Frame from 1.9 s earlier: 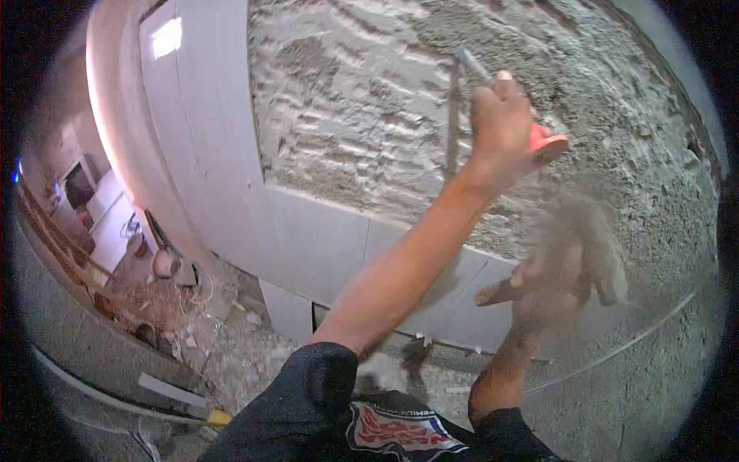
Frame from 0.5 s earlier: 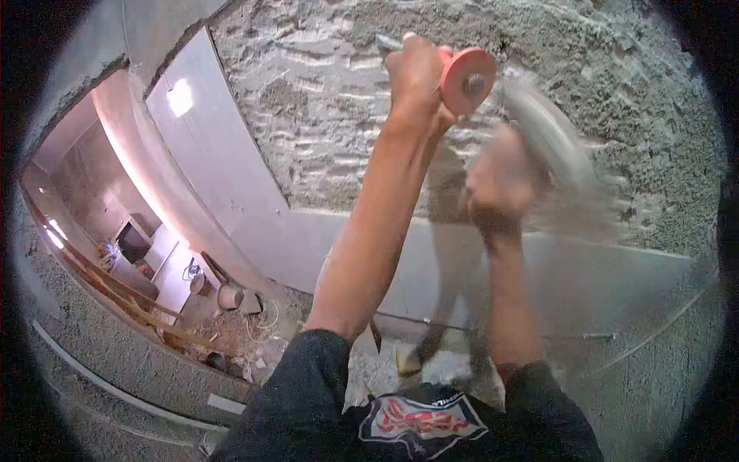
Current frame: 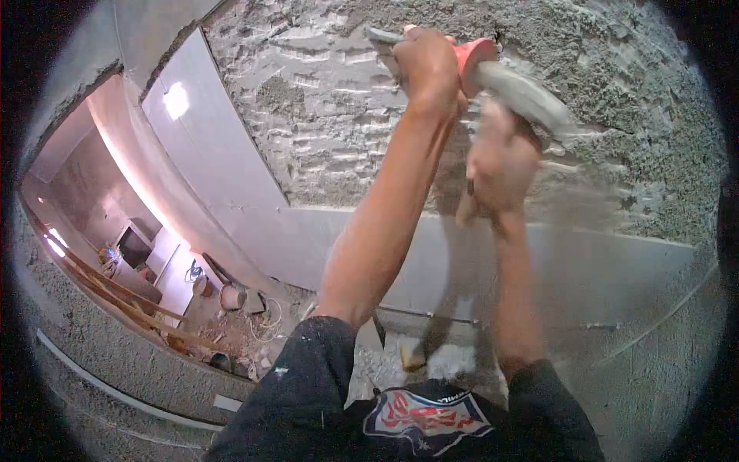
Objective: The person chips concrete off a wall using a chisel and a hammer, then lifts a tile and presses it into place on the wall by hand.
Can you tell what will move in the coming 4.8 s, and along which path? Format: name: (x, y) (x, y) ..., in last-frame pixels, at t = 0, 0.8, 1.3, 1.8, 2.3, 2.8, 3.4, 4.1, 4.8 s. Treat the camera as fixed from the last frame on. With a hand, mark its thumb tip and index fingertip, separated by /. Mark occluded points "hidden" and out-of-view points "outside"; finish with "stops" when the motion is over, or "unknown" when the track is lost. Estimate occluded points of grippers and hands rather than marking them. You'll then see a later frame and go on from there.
chisel with red handle and guard: (436, 55) (430, 53) (429, 52) (424, 47) (371, 77) (371, 327) (364, 289) (354, 228) (392, 172)
hammer with wooden handle: (505, 133) (516, 137) (518, 138) (520, 118) (463, 176) (475, 362) (450, 358) (409, 351) (465, 220)
left hand: (417, 31)/(449, 42) (414, 25)/(436, 34) (409, 21)/(436, 33) (404, 16)/(429, 26) (355, 52)/(383, 64) (384, 324)/(379, 337) (353, 420)/(350, 425) (341, 220)/(369, 232) (374, 165)/(385, 168)
right hand: (513, 117)/(492, 148) (521, 95)/(505, 127) (528, 104)/(508, 129) (535, 85)/(510, 104) (462, 147)/(452, 183) (467, 357)/(472, 357) (477, 438)/(483, 437) (406, 342)/(404, 358) (473, 202)/(438, 217)

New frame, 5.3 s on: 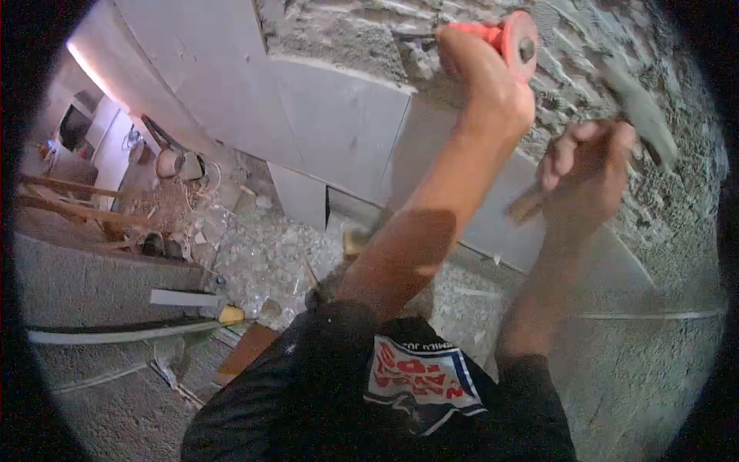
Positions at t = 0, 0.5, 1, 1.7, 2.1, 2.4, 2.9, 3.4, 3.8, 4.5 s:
chisel with red handle and guard: (473, 38) (457, 29) (448, 26) (445, 35) (441, 48) (438, 59) (433, 62) (431, 65) (430, 73) (425, 78)
hammer with wooden handle: (598, 156) (582, 115) (574, 103) (539, 111) (552, 146) (526, 159) (513, 170) (511, 171) (495, 173) (474, 173)
left hand: (449, 16)/(477, 27) (451, 11)/(470, 21) (473, 12)/(469, 17) (418, 21)/(454, 22) (414, 32)/(452, 37) (409, 48)/(445, 57) (425, 61)/(439, 62) (428, 60)/(449, 65) (421, 58)/(446, 65) (410, 58)/(436, 70)
right hand: (631, 125)/(577, 125) (606, 78)/(563, 103) (592, 61)/(560, 97) (569, 77)/(529, 104) (566, 117)/(518, 133) (528, 131)/(488, 145) (517, 141)/(480, 156) (533, 156)/(491, 155) (519, 154)/(479, 166) (503, 164)/(473, 172)

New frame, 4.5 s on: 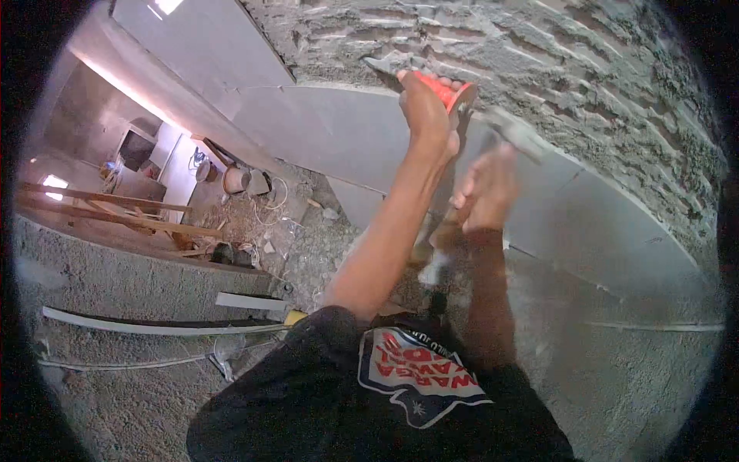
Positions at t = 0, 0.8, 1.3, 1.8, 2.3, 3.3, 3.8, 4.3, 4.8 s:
chisel with red handle and guard: (423, 84) (417, 89) (444, 92) (436, 80) (424, 79) (422, 46) (418, 47) (469, 120) (478, 104)
hammer with wooden handle: (485, 173) (496, 187) (524, 206) (515, 177) (502, 178) (527, 117) (519, 124) (522, 230) (533, 197)
left hand: (404, 69)/(431, 74) (404, 79)/(434, 81) (427, 72)/(459, 87) (416, 64)/(451, 77) (410, 60)/(436, 68) (394, 33)/(425, 33) (388, 36)/(415, 35) (461, 100)/(486, 121) (460, 87)/(488, 104)
right hand: (515, 159)/(484, 172) (515, 165)/(484, 182) (541, 196)/(507, 195) (514, 154)/(486, 164) (494, 149)/(465, 163) (550, 96)/(506, 104) (530, 97)/(491, 112) (542, 216)/(510, 226) (552, 186)/(519, 207)

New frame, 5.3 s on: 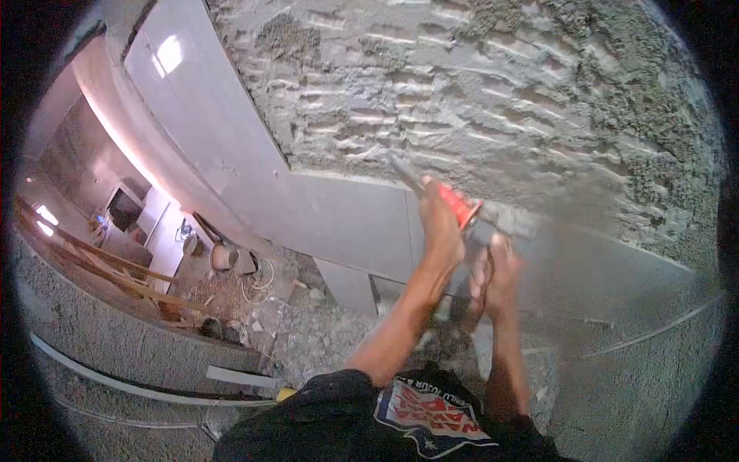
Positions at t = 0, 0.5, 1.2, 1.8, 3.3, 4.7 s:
chisel with red handle and guard: (438, 193) (462, 414) (333, 445) (311, 236) (364, 93) (328, 78)
hammer with wooden handle: (491, 256) (447, 314) (461, 335) (418, 334) (434, 186) (438, 173)
left hand: (430, 179)/(449, 192) outside (180, 418)/(224, 451) (298, 218)/(331, 242) (337, 59)/(372, 72) (312, 57)/(331, 59)
right hand: (499, 237)/(485, 260) (437, 315)/(439, 321) (443, 330)/(448, 338) (412, 344)/(422, 339) (446, 173)/(408, 189) (465, 170)/(418, 176)

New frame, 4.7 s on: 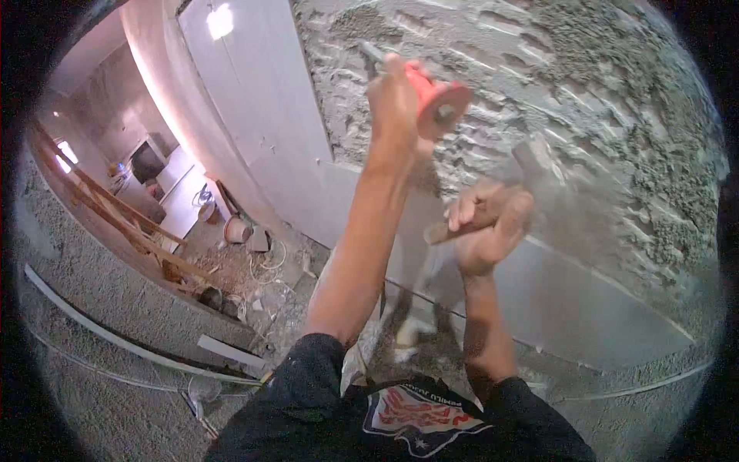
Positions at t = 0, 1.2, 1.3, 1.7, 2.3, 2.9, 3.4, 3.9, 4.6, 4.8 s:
chisel with red handle and guard: (413, 83) (436, 67) (443, 63) (448, 67) (371, 84) (411, 59) (422, 52) (424, 58) (381, 358) (398, 368)
hammer with wooden handle: (502, 200) (519, 180) (502, 163) (504, 175) (451, 165) (445, 147) (478, 133) (508, 153) (419, 334) (404, 348)
left hand: (403, 59)/(420, 65) (432, 28)/(449, 27) (445, 39)/(456, 36) (434, 34)/(450, 42) (371, 60)/(393, 67) (414, 32)/(437, 38) (421, 38)/(435, 35) (415, 35)/(435, 38) (380, 339)/(377, 345) (395, 365)/(392, 372)
right hand: (529, 203)/(482, 197) (553, 158)/(511, 160) (524, 136)/(499, 156) (525, 123)/(492, 148) (484, 141)/(446, 165) (515, 113)/(473, 135) (516, 128)/(481, 146) (510, 114)/(486, 158) (399, 324)/(406, 330) (396, 348)/(403, 350)

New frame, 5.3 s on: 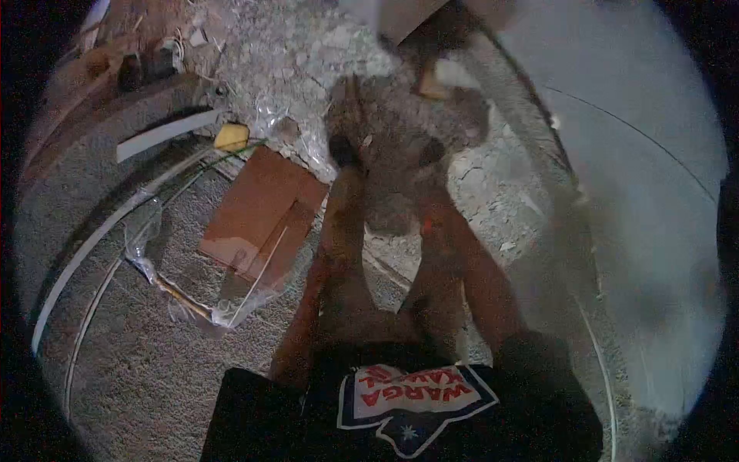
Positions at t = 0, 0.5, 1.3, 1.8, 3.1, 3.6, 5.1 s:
chisel with red handle and guard: (428, 225) (444, 179) (460, 125) stops
hammer with wooden handle: (432, 210) (431, 177) (427, 119) hidden hidden hidden hidden
large light grey tile: (408, 16) (408, 16) (326, 5) (340, 10) hidden hidden hidden
left hand: (346, 256)/(333, 246) (326, 247)/(310, 245) outside outside unknown
right hand: (411, 198)/(417, 190) (452, 152)/(457, 131) (403, 28)/(412, 31) (421, 76)/(424, 74) unknown

